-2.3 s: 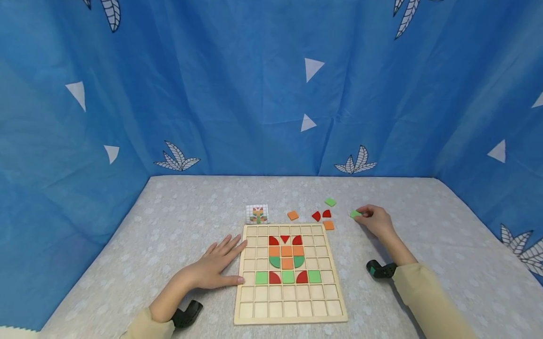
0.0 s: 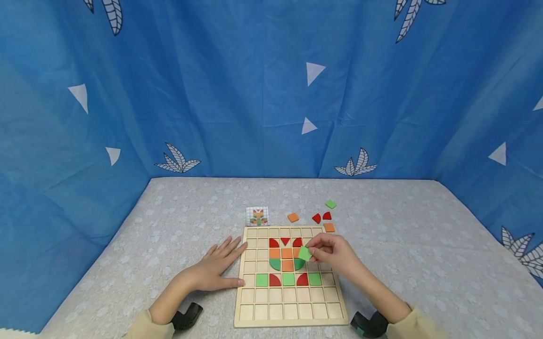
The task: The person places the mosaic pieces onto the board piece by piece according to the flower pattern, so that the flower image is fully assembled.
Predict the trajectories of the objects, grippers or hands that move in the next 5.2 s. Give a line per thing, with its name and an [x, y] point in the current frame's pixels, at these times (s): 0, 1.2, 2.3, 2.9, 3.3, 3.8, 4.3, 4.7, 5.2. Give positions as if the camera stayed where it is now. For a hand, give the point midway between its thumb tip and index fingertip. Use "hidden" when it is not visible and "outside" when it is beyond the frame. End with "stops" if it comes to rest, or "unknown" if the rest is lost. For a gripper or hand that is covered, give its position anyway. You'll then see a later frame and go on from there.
light green square tile: [305, 253] [290, 293] stops
right hand: [308, 253] [291, 292] [289, 292] [290, 290] [290, 289] [294, 276] [335, 211] [337, 201] [333, 206]

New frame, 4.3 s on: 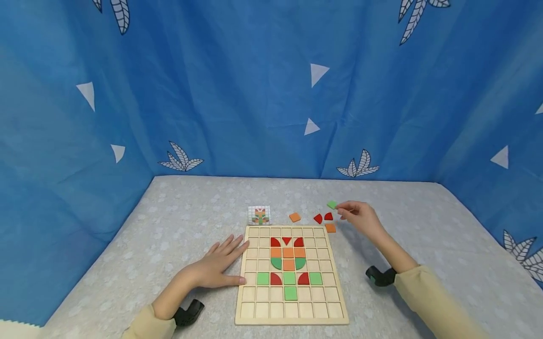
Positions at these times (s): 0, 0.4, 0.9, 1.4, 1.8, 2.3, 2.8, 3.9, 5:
light green square tile: [332, 204] [332, 204] [331, 203] [331, 206] [324, 210] [309, 236] [299, 262] [290, 304] [291, 310]
right hand: [337, 211] [339, 201] [334, 206] [335, 205] [329, 209] [314, 236] [301, 262] [291, 306] [291, 309]

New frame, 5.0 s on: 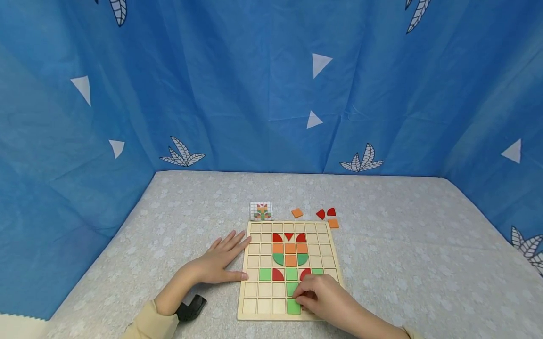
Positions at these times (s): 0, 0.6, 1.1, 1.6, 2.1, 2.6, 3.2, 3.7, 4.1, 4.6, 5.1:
orange square tile: [333, 223] [333, 223] [333, 223] [334, 224] [334, 222] [335, 223] [335, 224] [332, 222] [320, 235] [310, 258] [306, 278]
right hand: [293, 306] [307, 266] [335, 222] [335, 222] [336, 224] [338, 223] [338, 223] [336, 221] [323, 235] [313, 258] [307, 278]

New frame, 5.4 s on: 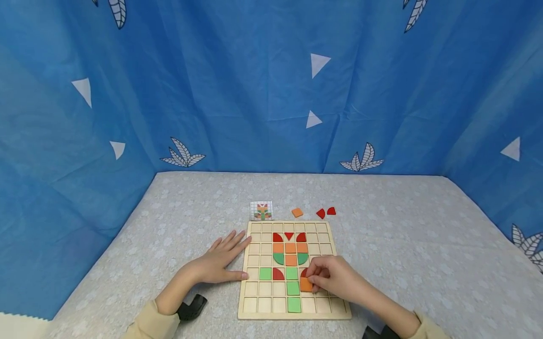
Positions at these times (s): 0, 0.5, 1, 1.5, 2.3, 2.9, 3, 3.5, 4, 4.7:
red quarter-circle tile: [332, 211] [332, 211] [332, 211] [332, 211] [331, 209] [333, 209] [333, 209] [332, 214] [333, 221] [334, 244]
right hand: [308, 285] [309, 287] [307, 288] [321, 235] [332, 211] [334, 211] [335, 211] [335, 213] [333, 217] [335, 242]

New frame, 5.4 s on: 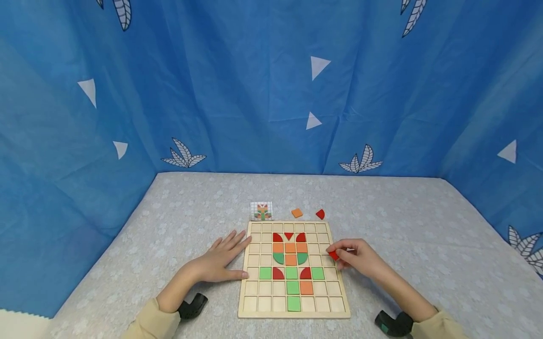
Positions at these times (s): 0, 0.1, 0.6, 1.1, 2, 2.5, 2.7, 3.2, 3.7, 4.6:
red quarter-circle tile: [333, 255] [332, 256] [327, 267] [324, 281] [320, 286] stops
right hand: [332, 254] [331, 254] [328, 270] [325, 286] [322, 291] [322, 297] [322, 297] [318, 293] [316, 290] [334, 235]

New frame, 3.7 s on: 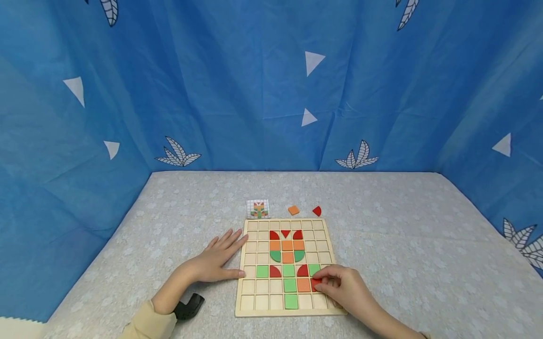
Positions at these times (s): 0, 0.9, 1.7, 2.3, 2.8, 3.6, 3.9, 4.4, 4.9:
red quarter-circle tile: [317, 211] [317, 211] [317, 211] [319, 209] [320, 209] [324, 207] [324, 211] [316, 228] [288, 262]
right hand: [313, 288] [331, 233] [317, 211] [317, 213] [317, 213] [322, 210] [321, 208] [315, 227] [290, 261]

